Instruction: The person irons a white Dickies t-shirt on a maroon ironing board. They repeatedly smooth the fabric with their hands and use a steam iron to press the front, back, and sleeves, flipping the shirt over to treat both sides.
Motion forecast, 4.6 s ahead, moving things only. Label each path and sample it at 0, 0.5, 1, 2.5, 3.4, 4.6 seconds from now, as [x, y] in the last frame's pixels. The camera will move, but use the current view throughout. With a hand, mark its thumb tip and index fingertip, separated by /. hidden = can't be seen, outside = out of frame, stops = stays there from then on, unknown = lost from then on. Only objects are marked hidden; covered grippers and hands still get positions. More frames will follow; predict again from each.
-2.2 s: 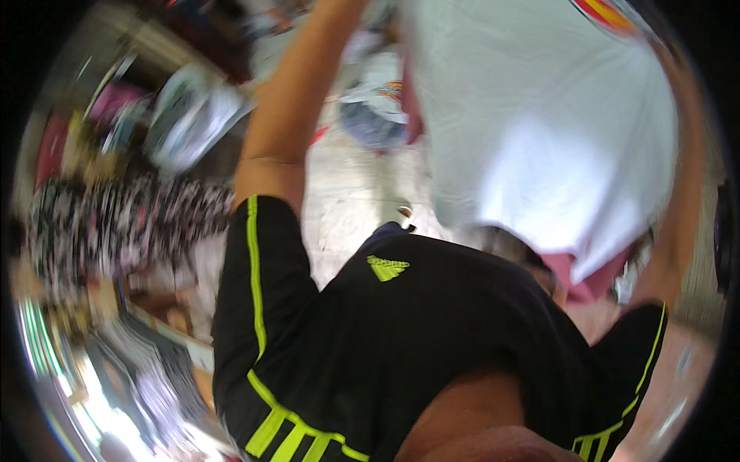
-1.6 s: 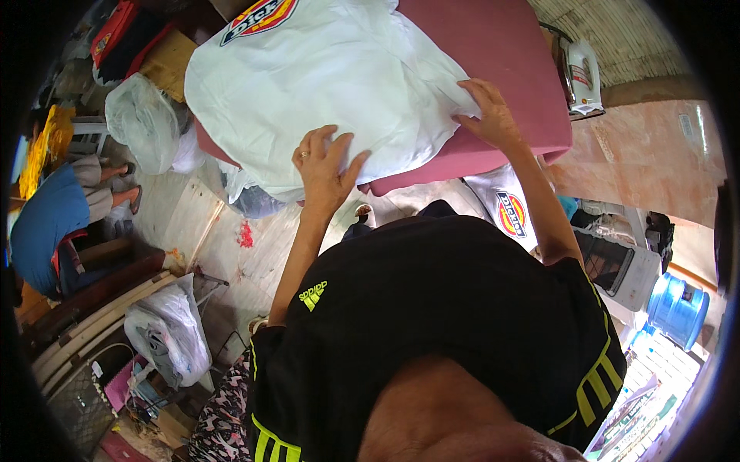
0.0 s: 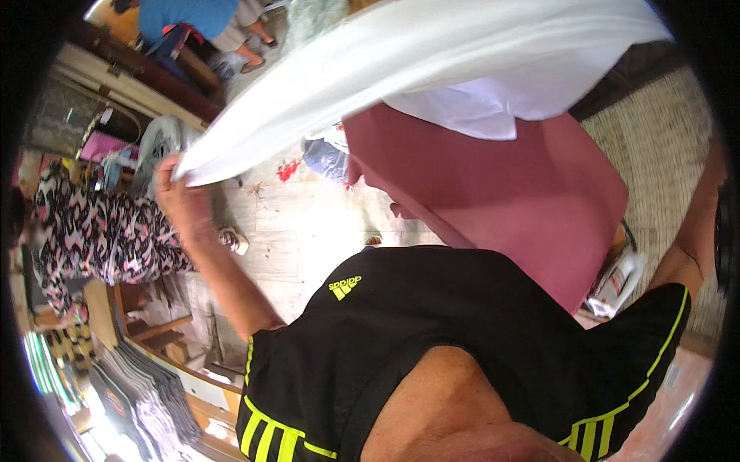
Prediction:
white Dickies t-shirt: [439, 58] [231, 161] [120, 234] [324, 135] [515, 160] [532, 188]
left hand: [181, 174]/[171, 167] [62, 251]/[62, 234] [93, 374]/[83, 365] [167, 310]/[137, 280] [527, 272]/[545, 268] [603, 196]/[606, 201]
right hand: [604, 3]/outside outside [329, 70]/[321, 69] outside [604, 113]/[609, 107] [553, 295]/[562, 288]

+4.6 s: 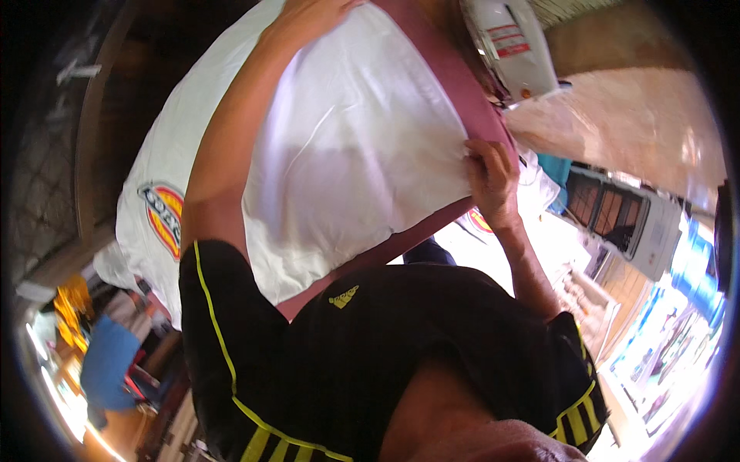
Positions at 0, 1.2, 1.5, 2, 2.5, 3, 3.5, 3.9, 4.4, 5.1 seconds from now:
white Dickies t-shirt: [306, 150] [260, 207] [258, 221] [278, 211] [278, 190] [275, 198] [280, 194] [261, 195] [244, 196] [228, 195]
left hand: [360, 4]/outside [178, 285]/[174, 292] [161, 296]/[159, 306] [255, 275]/[253, 278] [240, 263]/[236, 262] [252, 290]/[251, 277] [268, 271]/[262, 275] [270, 281]/[273, 283] [184, 298]/[181, 297] [209, 255]/[181, 253]
right hand: [471, 161]/[468, 145] [377, 83]/[359, 62] [376, 84]/[358, 62] [391, 81]/[381, 51] [459, 135]/[464, 128] [481, 116]/[483, 107] [485, 117]/[491, 114] [255, 266]/[241, 265] [267, 268]/[243, 263] [240, 206]/[217, 206]

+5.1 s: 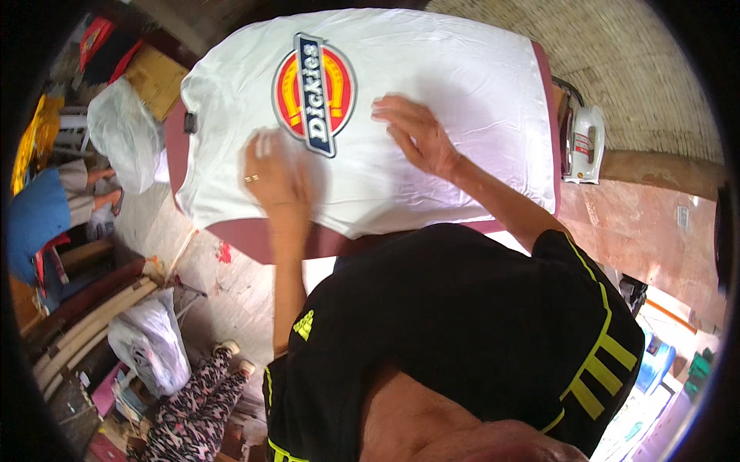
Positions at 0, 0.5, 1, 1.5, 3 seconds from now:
white Dickies t-shirt: [382, 115] [407, 138] [444, 135] [431, 124] [403, 142]
white steam iron: [584, 144] [584, 144] [584, 144] [580, 145] [450, 48]
left hand: [306, 152]/[277, 127] [428, 185]/[416, 136] [506, 220]/[522, 186] [514, 238]/[535, 216] [428, 208]/[392, 175]
right hand: [388, 132]/[374, 115] [490, 50]/[512, 34] [527, 172]/[542, 147] [591, 133]/[588, 138] [438, 17]/[450, 16]

